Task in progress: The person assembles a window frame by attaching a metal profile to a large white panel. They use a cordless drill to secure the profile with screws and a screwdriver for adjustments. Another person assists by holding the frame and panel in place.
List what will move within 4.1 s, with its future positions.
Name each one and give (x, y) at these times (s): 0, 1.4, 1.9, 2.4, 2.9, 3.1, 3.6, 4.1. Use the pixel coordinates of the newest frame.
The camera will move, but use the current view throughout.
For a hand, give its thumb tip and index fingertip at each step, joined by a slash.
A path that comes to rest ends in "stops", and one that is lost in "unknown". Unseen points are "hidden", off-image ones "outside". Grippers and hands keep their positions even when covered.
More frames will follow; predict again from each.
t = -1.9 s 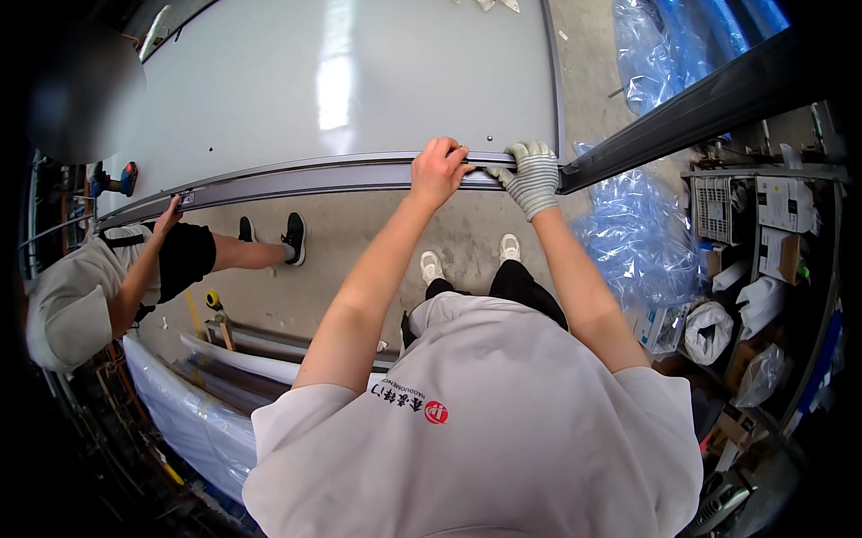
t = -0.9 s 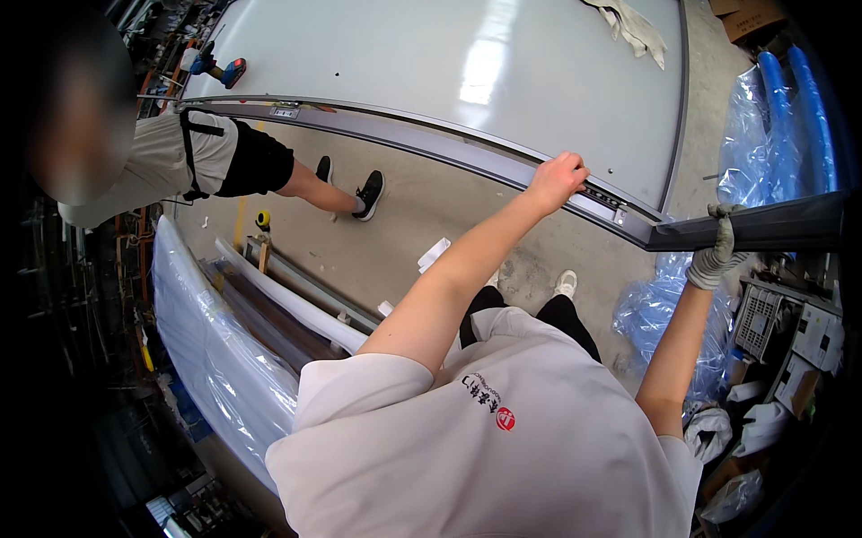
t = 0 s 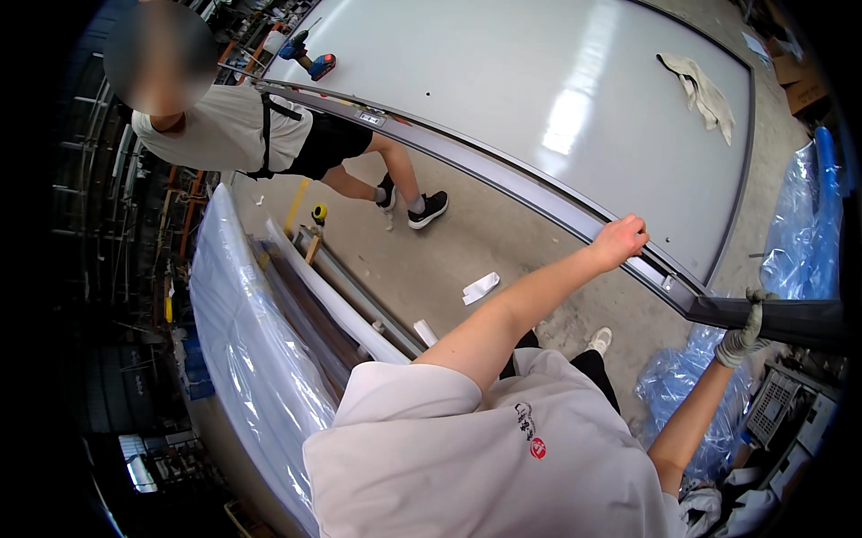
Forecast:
dark gray metal frame: (566, 214) (586, 232) (584, 233) (589, 234) (595, 235) (595, 237) (577, 226) (575, 223)
right hand: (756, 306)/(769, 293) (756, 300)/(773, 293) (753, 306)/(769, 300) (753, 304)/(772, 296) (744, 311)/(766, 306) (740, 321)/(769, 322) (666, 288)/(687, 267) (656, 270)/(674, 260)

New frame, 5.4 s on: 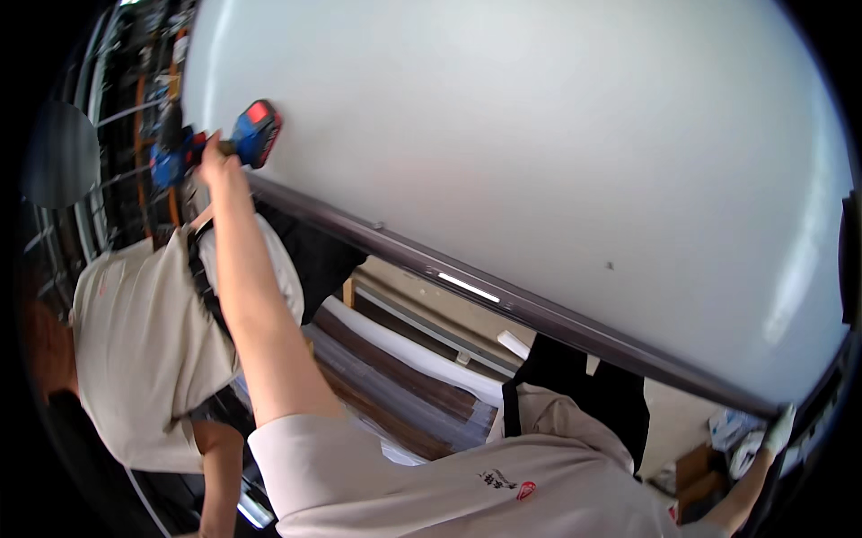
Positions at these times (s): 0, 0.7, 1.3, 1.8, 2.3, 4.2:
blue cordless drill: (213, 145) (766, 264) (804, 359) (805, 337) (791, 320) (791, 320)
dark gray metal frame: (633, 355) (702, 372) (717, 378) (724, 374) (715, 370) (731, 443)
left hand: (222, 126)/(207, 130) (796, 275)/(789, 240) (810, 360)/(809, 353) (806, 354)/(811, 345) (753, 403)/(766, 398) (760, 398)/(763, 399)
right hand: (784, 407)/(790, 404) (761, 406)/(774, 401) (760, 402)/(774, 398) stops

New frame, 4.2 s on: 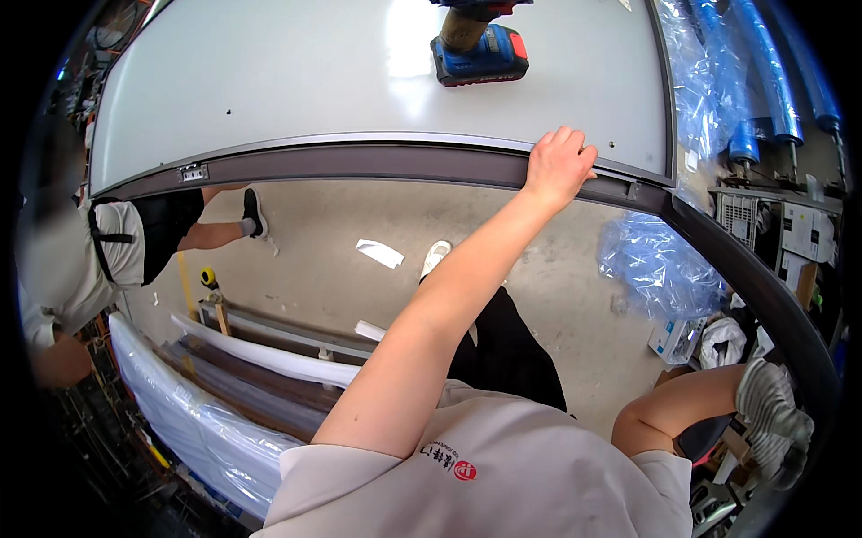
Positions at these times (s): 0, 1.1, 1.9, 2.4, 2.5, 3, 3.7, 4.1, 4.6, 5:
blue cordless drill: (474, 35) (709, 311) (581, 293) (579, 291) (578, 298) (563, 325) (548, 291) (538, 269) (543, 273) (533, 270)
small dark screw: hidden hidden hidden (588, 148) (602, 149) (602, 197) (600, 191) (601, 185) (601, 176) (596, 174)
left hand: (593, 178)/(586, 164) (588, 175)/(583, 165) (587, 172)/(587, 135) (587, 145)/(578, 133) (606, 150)/(597, 143) (599, 186)/(597, 193) (593, 172)/(596, 184) (588, 168)/(593, 175) (593, 170)/(597, 154) (592, 169)/(594, 156)

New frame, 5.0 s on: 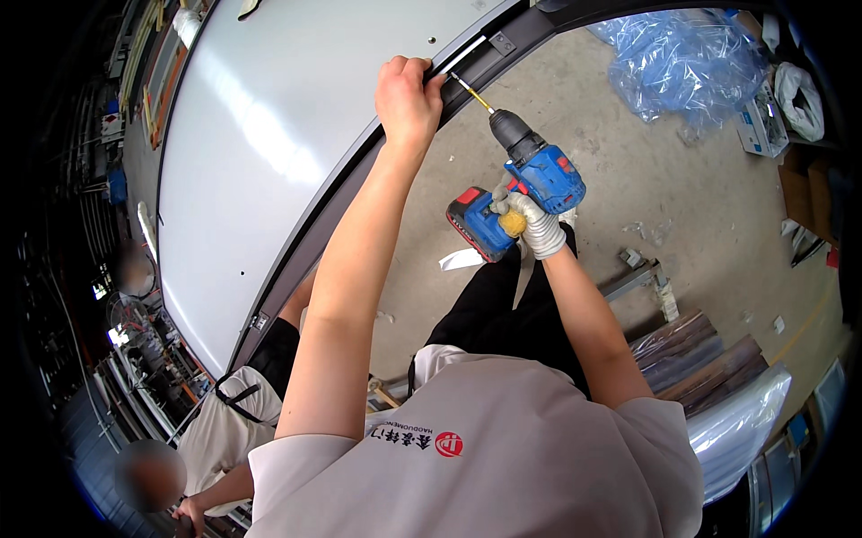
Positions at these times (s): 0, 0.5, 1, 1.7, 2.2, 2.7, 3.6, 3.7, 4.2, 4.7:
blue cordless drill: (525, 188) (519, 189) (553, 218) (571, 220) (537, 175) (532, 166) (536, 171) (537, 170) (542, 167) (530, 171)
small dark screw: (431, 40) (431, 40) (427, 35) (492, 86) (470, 56) (464, 61) (472, 56) stops
left hand: (440, 77)/(427, 68) (442, 76)/(427, 67) (431, 35)/(422, 29) (477, 81)/(485, 88) (460, 56)/(468, 57) (443, 65)/(444, 64) (439, 69)/(424, 60) stops
right hand: (510, 196)/(507, 177) (500, 196)/(501, 181) (533, 225)/(532, 208) (549, 234)/(547, 213) (518, 185)/(516, 172) (514, 180)/(511, 165) (523, 174)/(515, 159) (524, 175)/(516, 160) (528, 174)/(520, 162) (515, 174)/(510, 165)

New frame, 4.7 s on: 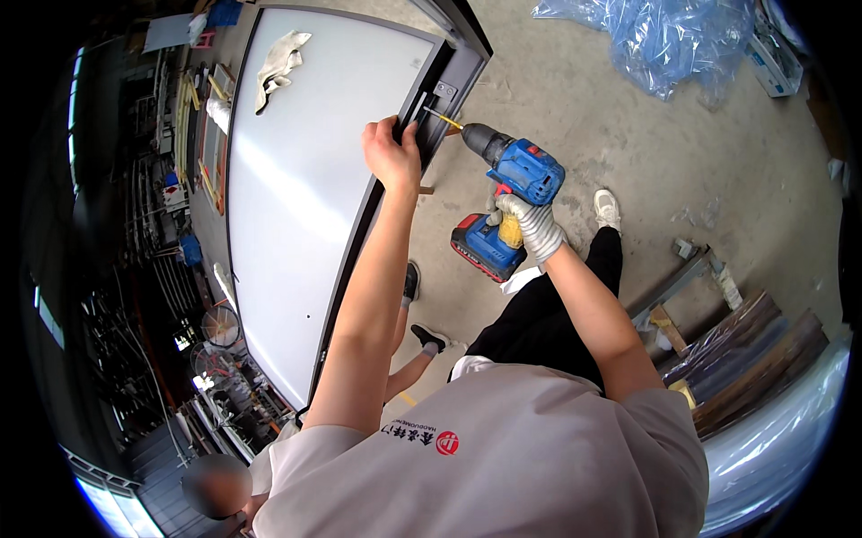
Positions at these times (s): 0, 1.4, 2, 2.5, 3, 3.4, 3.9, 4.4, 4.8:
blue cordless drill: (512, 191) (494, 266) (457, 314) (436, 296) (419, 347) (479, 381) (476, 362) (447, 362) (437, 374)
dark gray metal frame: (364, 233) (364, 233) (299, 418) (308, 392) (351, 295) stops
left hand: (411, 125)/(396, 121) (391, 381)/(380, 380) outside/(227, 534) (233, 534)/(212, 519) (236, 472)/(233, 468) (329, 358)/(327, 353) (335, 358)/(331, 354) (331, 351)/(324, 349) (332, 349)/(325, 349)
right hand: (497, 198)/(493, 190) (521, 277)/(514, 269) (472, 326)/(470, 312) (453, 300)/(452, 286) (421, 357)/(423, 345) (479, 390)/(481, 384) (479, 375)/(480, 369) (450, 375)/(450, 369) (437, 385)/(439, 380)

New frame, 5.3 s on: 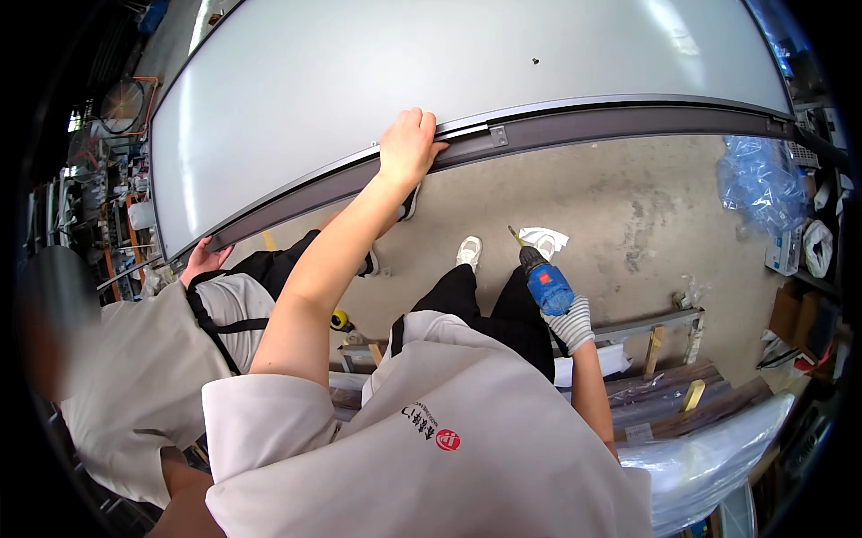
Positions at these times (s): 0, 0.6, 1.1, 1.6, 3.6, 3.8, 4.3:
blue cordless drill: (548, 289) (544, 293) (538, 297) (531, 291) (467, 250) (457, 254) (455, 257)
small dark screw: (373, 144) (372, 138) (372, 134) (437, 148) stops
left hand: (441, 146)/(426, 130) (433, 139)/(413, 118) (392, 134)/(375, 134) (428, 146)/(435, 146) (431, 142)/(426, 129) stops
right hand: (540, 305)/(544, 301) (538, 308)/(539, 305) (530, 316)/(536, 313) (518, 298)/(515, 285) (451, 256)/(451, 234) (439, 258)/(435, 240) (447, 244)/(440, 244)

